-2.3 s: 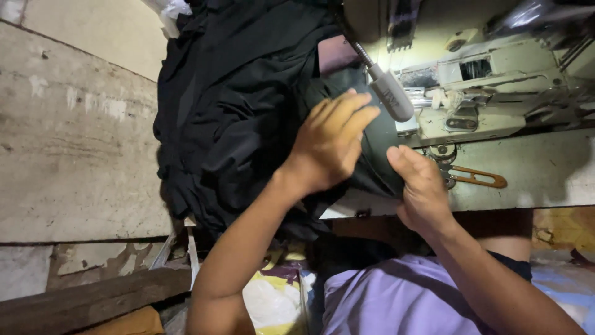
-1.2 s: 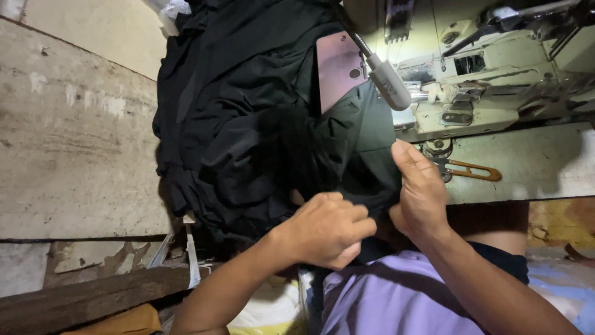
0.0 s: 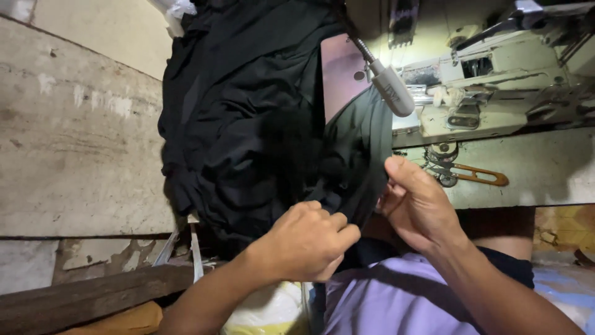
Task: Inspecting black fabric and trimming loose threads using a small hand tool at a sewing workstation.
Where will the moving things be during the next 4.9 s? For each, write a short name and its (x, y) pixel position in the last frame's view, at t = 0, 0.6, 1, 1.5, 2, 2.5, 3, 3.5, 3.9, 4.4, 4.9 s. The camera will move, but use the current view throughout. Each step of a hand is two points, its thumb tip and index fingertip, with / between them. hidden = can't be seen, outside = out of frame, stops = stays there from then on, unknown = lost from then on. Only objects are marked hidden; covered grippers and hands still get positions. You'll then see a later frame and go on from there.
black fabric garment: (321, 154) (296, 134) (294, 138) (319, 171) (336, 135) (302, 149) (303, 136) (308, 125) (301, 148) (308, 143) (321, 119)
left hand: (340, 253)/(340, 242) (368, 150)/(374, 126) (371, 155)/(390, 125) (340, 128)/(351, 119) (321, 168)/(318, 166) (290, 163)/(290, 163) (367, 213)/(369, 183) (347, 187)/(349, 173) (320, 205)/(318, 208) (353, 215)/(350, 194) (358, 166)/(355, 168)
right hand: (390, 161)/(391, 174) (406, 153)/(392, 142) (401, 183)/(389, 179) (396, 145)/(384, 146) (392, 142)/(381, 142) (383, 149)/(378, 145) (375, 214)/(377, 208) (406, 173)/(403, 165) (387, 170)/(385, 165) (367, 214)/(360, 204) (404, 232)/(400, 225)

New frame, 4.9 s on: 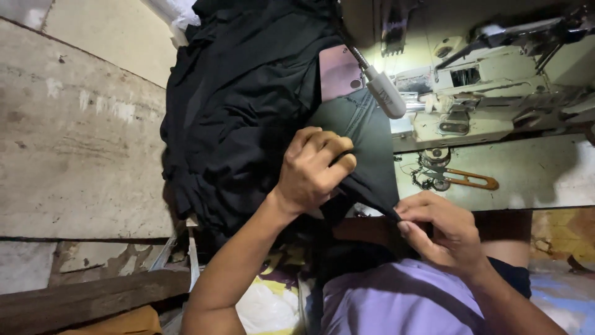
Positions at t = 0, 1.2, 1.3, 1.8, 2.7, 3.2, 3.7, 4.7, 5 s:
orange thread snips: (465, 178) (451, 187) (452, 185) (451, 168) (413, 160) (396, 161) (394, 153) (413, 204) (410, 196)
black fabric garment: (321, 116) (305, 119) (305, 121) (304, 122) (304, 121) (304, 117) (307, 117) (304, 126) (309, 102)
left hand: (356, 159)/(353, 162) (329, 161)/(350, 145) (348, 159)/(355, 141) (350, 152)/(346, 157) (353, 149)/(359, 150) (360, 153)/(358, 154) (360, 167)/(358, 167) (376, 203)/(380, 157) (360, 158)/(363, 138)
right hand: (400, 225)/(395, 218) (456, 197)/(463, 195) (470, 197)/(474, 210) (462, 175)/(458, 159) (399, 166)/(403, 148) (385, 160)/(386, 154) (398, 148)/(390, 144) (393, 195)/(388, 191) (388, 189)/(384, 187)

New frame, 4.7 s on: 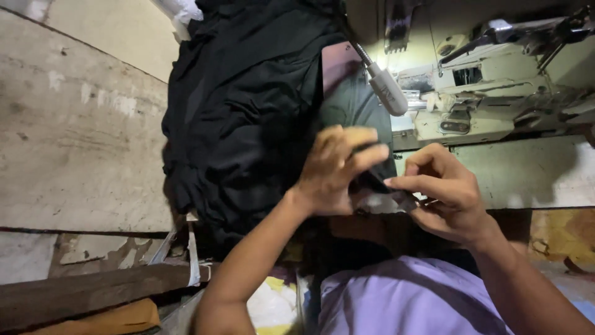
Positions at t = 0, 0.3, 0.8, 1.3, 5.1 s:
orange thread snips: (414, 200) (410, 192) (419, 203) (417, 165) hidden
black fabric garment: (307, 121) (312, 98) (305, 102) (286, 114) (272, 131)
left hand: (377, 198)/(381, 153) (361, 154)/(365, 134) (345, 153)/(368, 140) (338, 113)/(365, 106) (323, 134)/(324, 132)
right hand: (393, 192)/(389, 187) (389, 185)/(385, 184) (398, 198)/(396, 196) (390, 156)/(391, 152) (492, 161)/(486, 133)

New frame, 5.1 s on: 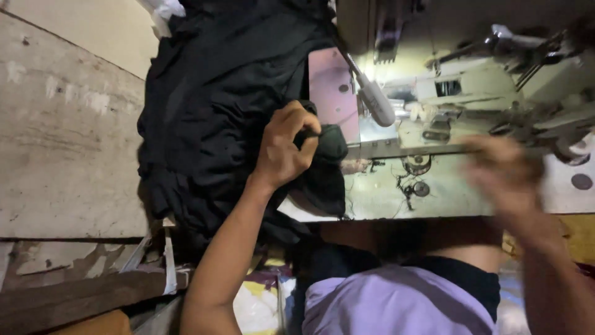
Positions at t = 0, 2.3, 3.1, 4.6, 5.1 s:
black fabric garment: (260, 130) (250, 149) (247, 168) (191, 169) (173, 169)
left hand: (312, 136)/(312, 134) (282, 183)/(282, 186) (313, 172)/(310, 189) outside unknown

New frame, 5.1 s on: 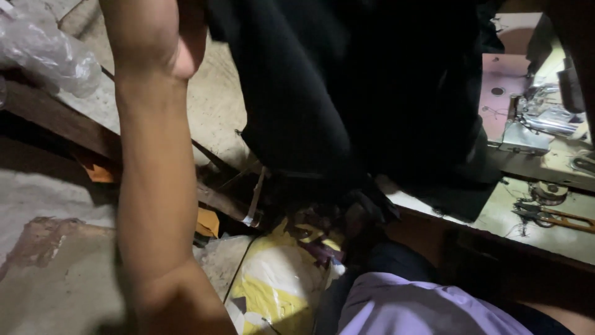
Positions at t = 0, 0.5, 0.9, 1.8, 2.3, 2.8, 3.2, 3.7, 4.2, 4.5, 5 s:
black fabric garment: (353, 93) (326, 104) (332, 103) (355, 142) (340, 118) (418, 148) (420, 149) (311, 155) (238, 310) (310, 290) (310, 290)
black fabric garment: hidden hidden hidden hidden hidden hidden hidden hidden (364, 114) (364, 114) (381, 87)
right hand: (370, 73)/(379, 17) (380, 73)/(395, 27) (378, 158)/(385, 114) (410, 132)/(420, 128) (414, 195)/(409, 191) (534, 190)/(535, 183) (527, 191)/(538, 175) (394, 177)/(405, 127) (311, 321)/(292, 303) (374, 237)/(374, 236) (442, 190)/(438, 191)

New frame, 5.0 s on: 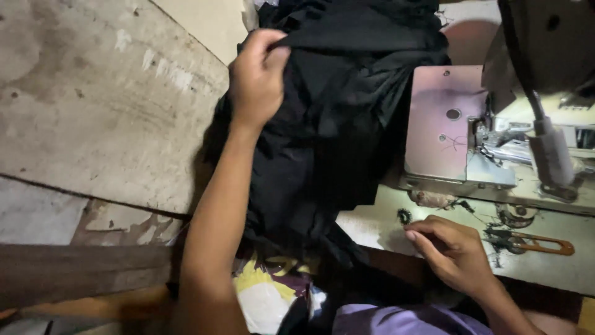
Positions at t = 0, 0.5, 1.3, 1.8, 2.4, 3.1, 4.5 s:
black fabric garment: (325, 116) (321, 131) (317, 151) (356, 159) (343, 163) (300, 159) (334, 155)
left hand: (283, 50)/(289, 45) (277, 138)/(284, 137) (265, 213)/(266, 189) (287, 94)/(305, 71) (283, 103)/(292, 81) (266, 186)/(264, 170) (310, 77)/(318, 62)
right hand: (410, 234)/(406, 233) (411, 231)/(407, 231) (387, 221)/(382, 211) (539, 209)/(527, 217) (507, 186)/(489, 173) (338, 248)/(338, 200) (396, 204)/(404, 221)

